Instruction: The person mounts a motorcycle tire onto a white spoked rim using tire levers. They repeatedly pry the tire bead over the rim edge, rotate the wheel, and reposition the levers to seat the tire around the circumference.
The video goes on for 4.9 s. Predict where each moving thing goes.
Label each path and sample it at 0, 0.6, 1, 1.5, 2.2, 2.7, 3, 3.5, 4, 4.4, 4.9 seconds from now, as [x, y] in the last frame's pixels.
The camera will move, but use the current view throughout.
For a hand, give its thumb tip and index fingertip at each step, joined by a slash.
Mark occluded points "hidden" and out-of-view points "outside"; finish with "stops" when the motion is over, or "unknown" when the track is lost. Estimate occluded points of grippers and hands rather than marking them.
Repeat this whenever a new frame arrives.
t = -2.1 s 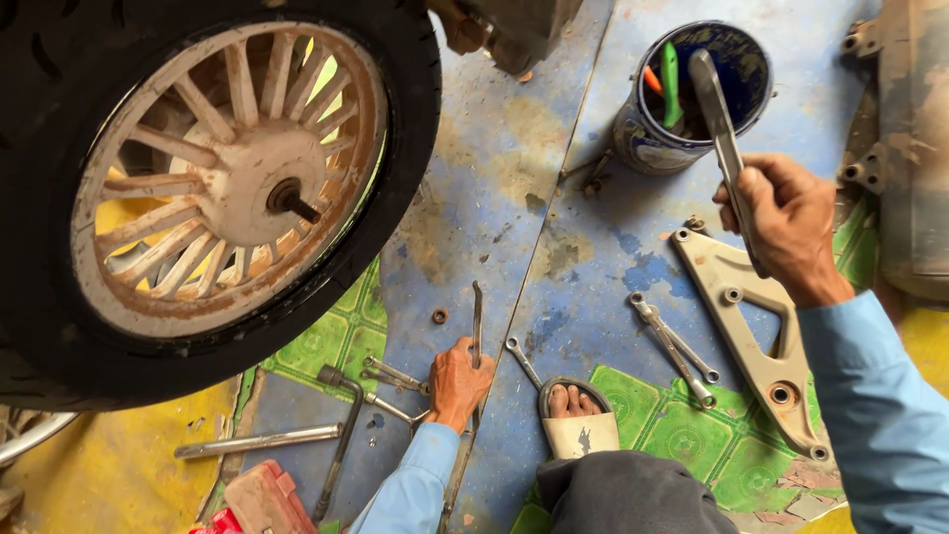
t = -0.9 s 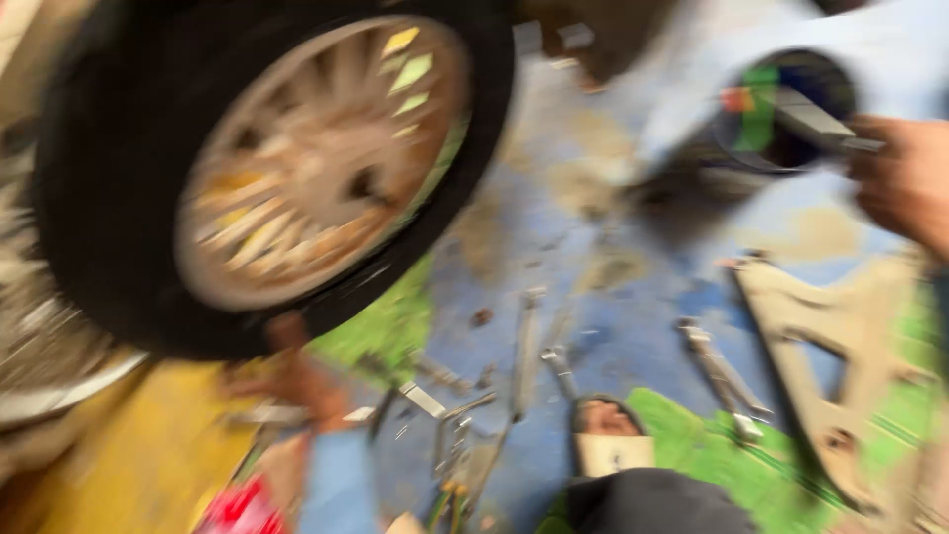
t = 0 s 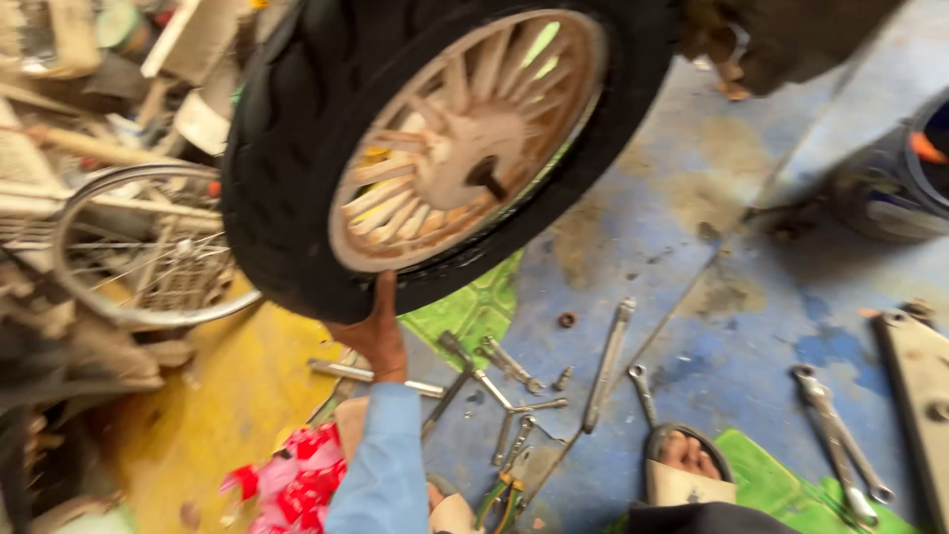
black motorcycle tire: [289, 163] [320, 150] [318, 141] [302, 157] [295, 160] [288, 159] [277, 142] [270, 153] [263, 152] stops
curved steel tire lever: [797, 226] [578, 297] [553, 271] [524, 239] [493, 237] [486, 249] [481, 246] [470, 283] [472, 306] [474, 300] [484, 242]
left hand: [388, 274]/[327, 267] [393, 270]/[324, 261] [393, 273]/[322, 264] [463, 319]/[424, 310] [438, 310]/[426, 263] [364, 305]/[291, 299] [360, 302]/[284, 266] [352, 314]/[295, 259] [350, 306]/[302, 261] stops
right hand: [851, 247]/[848, 239] [582, 307]/[586, 299] [564, 283]/[560, 264] [527, 249]/[518, 224] [495, 242]/[501, 236] [492, 256]/[495, 259] [495, 254]/[504, 253] [472, 289]/[471, 289] [466, 311]/[469, 296] [474, 308]/[468, 293] [505, 243]/[511, 246]

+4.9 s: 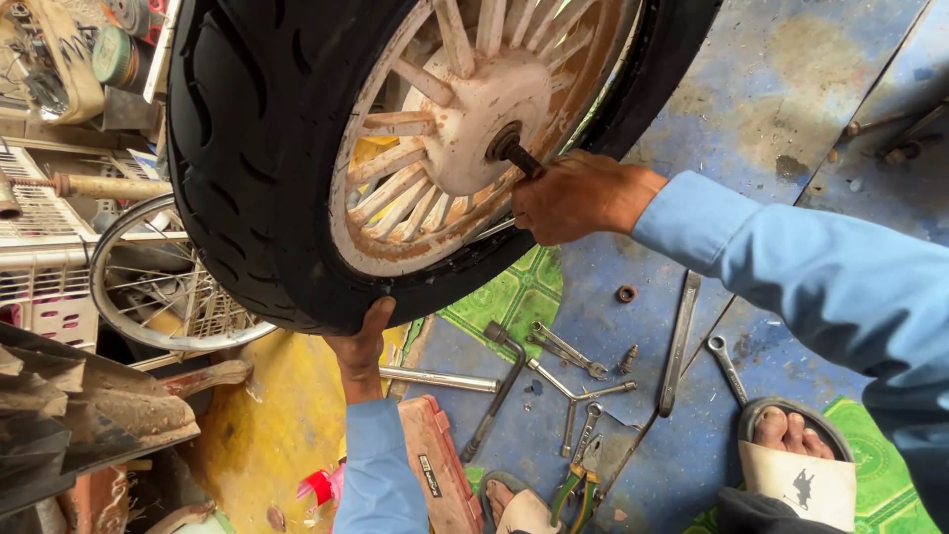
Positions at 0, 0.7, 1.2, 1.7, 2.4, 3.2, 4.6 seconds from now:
black motorcycle tire: [267, 156] [256, 163] [265, 170] [265, 173] [264, 176] [266, 178] [251, 149]
curved steel tire lever: [522, 218] [586, 298] [566, 264] [548, 204] [546, 178] [522, 225] [499, 299]
left hand: [388, 302]/[334, 268] [386, 304]/[328, 264] [393, 302]/[331, 261] [391, 301]/[340, 265] [395, 310]/[351, 271] [395, 320]/[355, 268] [393, 289]/[354, 285]
right hand: [545, 216]/[553, 218] [591, 307]/[587, 303] [582, 281]/[561, 259] [567, 206]/[544, 198] [538, 196]/[524, 193] [539, 237]/[518, 216] [486, 293]/[491, 276]

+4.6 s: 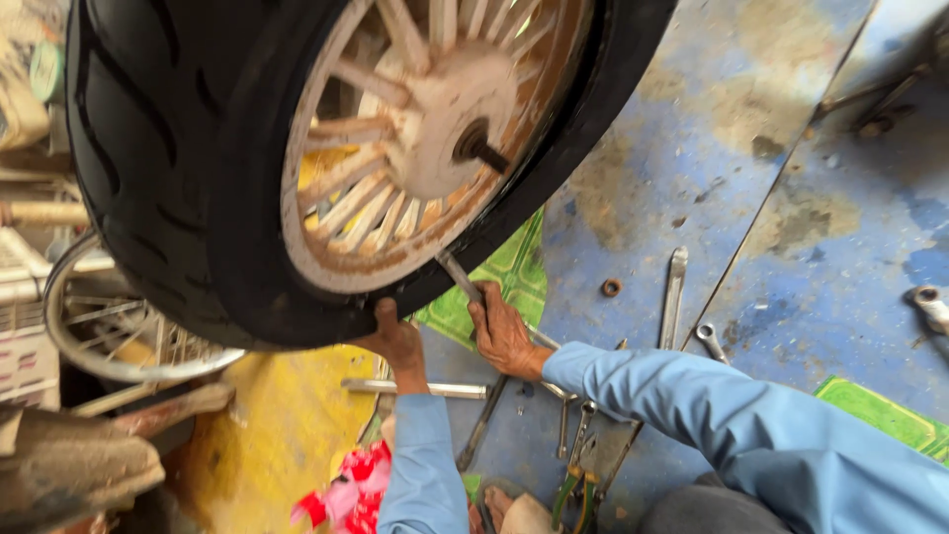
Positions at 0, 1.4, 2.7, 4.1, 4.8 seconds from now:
black motorcycle tire: [208, 163] [138, 146] [188, 151] [188, 145] [171, 147]
curved steel tire lever: [482, 301] [422, 351] [544, 209] [465, 315] [439, 316]
left hand: [372, 299]/[330, 298] [323, 310]/[285, 269] [349, 298]/[281, 278] [356, 290]/[302, 287] [323, 269]/[233, 259]
right hand: [468, 296]/[472, 278] [423, 362]/[421, 349] [522, 232]/[521, 217] [443, 314]/[448, 304] [424, 324]/[436, 316]

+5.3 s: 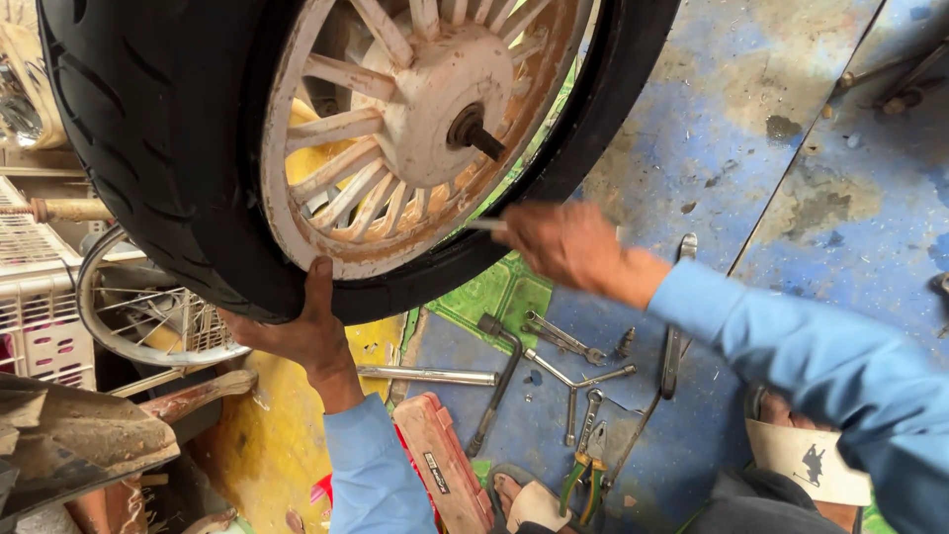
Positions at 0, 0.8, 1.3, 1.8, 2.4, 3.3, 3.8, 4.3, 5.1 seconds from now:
black motorcycle tire: [178, 148] [180, 159] [186, 138] [190, 133] [185, 128] [196, 138] [198, 144] [189, 128] [197, 109]
curved steel tire lever: [512, 227] [491, 234] [480, 290] [414, 327] [437, 304] [494, 204] [507, 180] [510, 188] [612, 226]
left hand: [324, 258]/[235, 254] [325, 258]/[238, 254] [322, 260]/[224, 281] [288, 219]/[123, 198] [319, 267]/[275, 252] [320, 263]/[271, 249] [321, 263]/[285, 255] [320, 265]/[285, 257] [319, 260]/[280, 248]
right hand: [498, 241]/[520, 236] [486, 231]/[502, 228] [459, 279]/[475, 296] [402, 328]/[413, 343] [432, 324]/[437, 322] [500, 210]/[495, 197] [484, 210]/[478, 199] [479, 215]/[478, 201] [577, 230]/[603, 233]

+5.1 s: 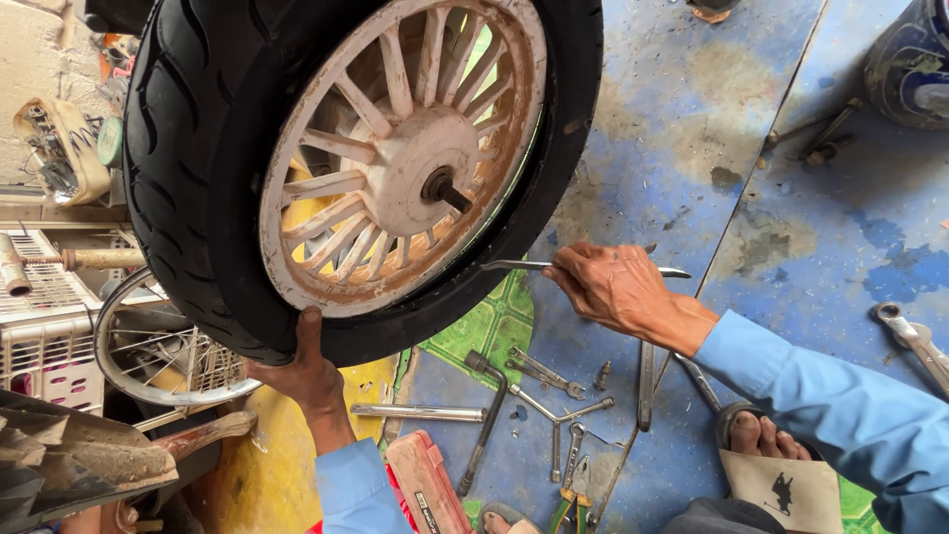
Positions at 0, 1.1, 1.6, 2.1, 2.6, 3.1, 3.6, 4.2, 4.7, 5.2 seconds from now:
black motorcycle tire: [215, 178] [213, 193] [210, 201] [209, 197] [208, 208] [207, 207] [210, 202] [208, 186] [209, 178] [216, 168]
curved steel tire lever: [578, 268] [465, 250] [467, 251] [472, 233] [472, 234] [481, 241] [484, 308] [460, 334] [486, 312] [484, 301]
left hand: [313, 303]/[280, 293] [316, 306]/[282, 299] [316, 308]/[285, 300] [316, 308]/[285, 297] [316, 310]/[288, 301] [317, 311]/[286, 300] [316, 310]/[281, 298] [310, 314]/[274, 295] [310, 312]/[266, 307] [302, 303]/[283, 291]
right hand: [547, 273]/[571, 275] [462, 251]/[466, 248] [463, 250]/[465, 246] [464, 253]/[470, 246] [470, 249]/[474, 244] [476, 264]/[464, 250] [474, 307]/[479, 302] [448, 332]/[456, 322] [477, 315]/[480, 301] [468, 308]/[478, 294]

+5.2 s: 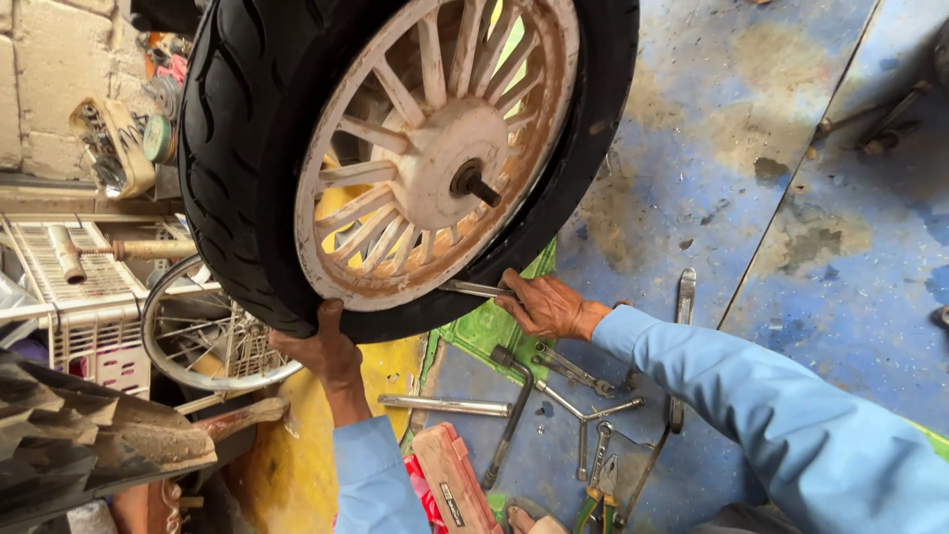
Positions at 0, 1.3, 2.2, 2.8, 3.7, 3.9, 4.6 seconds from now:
black motorcycle tire: [252, 163] [243, 191] [239, 203] [243, 199] [230, 195] [224, 188] [219, 200]
curved steel tire lever: [512, 295] [546, 221] [532, 195] [518, 267] [516, 340] [496, 325] [559, 327]
left hand: [333, 295]/[315, 284] [315, 272]/[276, 261] [507, 295]/[464, 269] [487, 294]/[441, 286] [352, 312]/[307, 289] [360, 319]/[298, 292] [354, 310]/[287, 300]
right hand: [495, 302]/[506, 288] [555, 225]/[555, 218] [524, 219]/[512, 212] [530, 291]/[517, 259] [496, 330]/[501, 311] [477, 320]/[485, 316] [574, 353]/[569, 320]

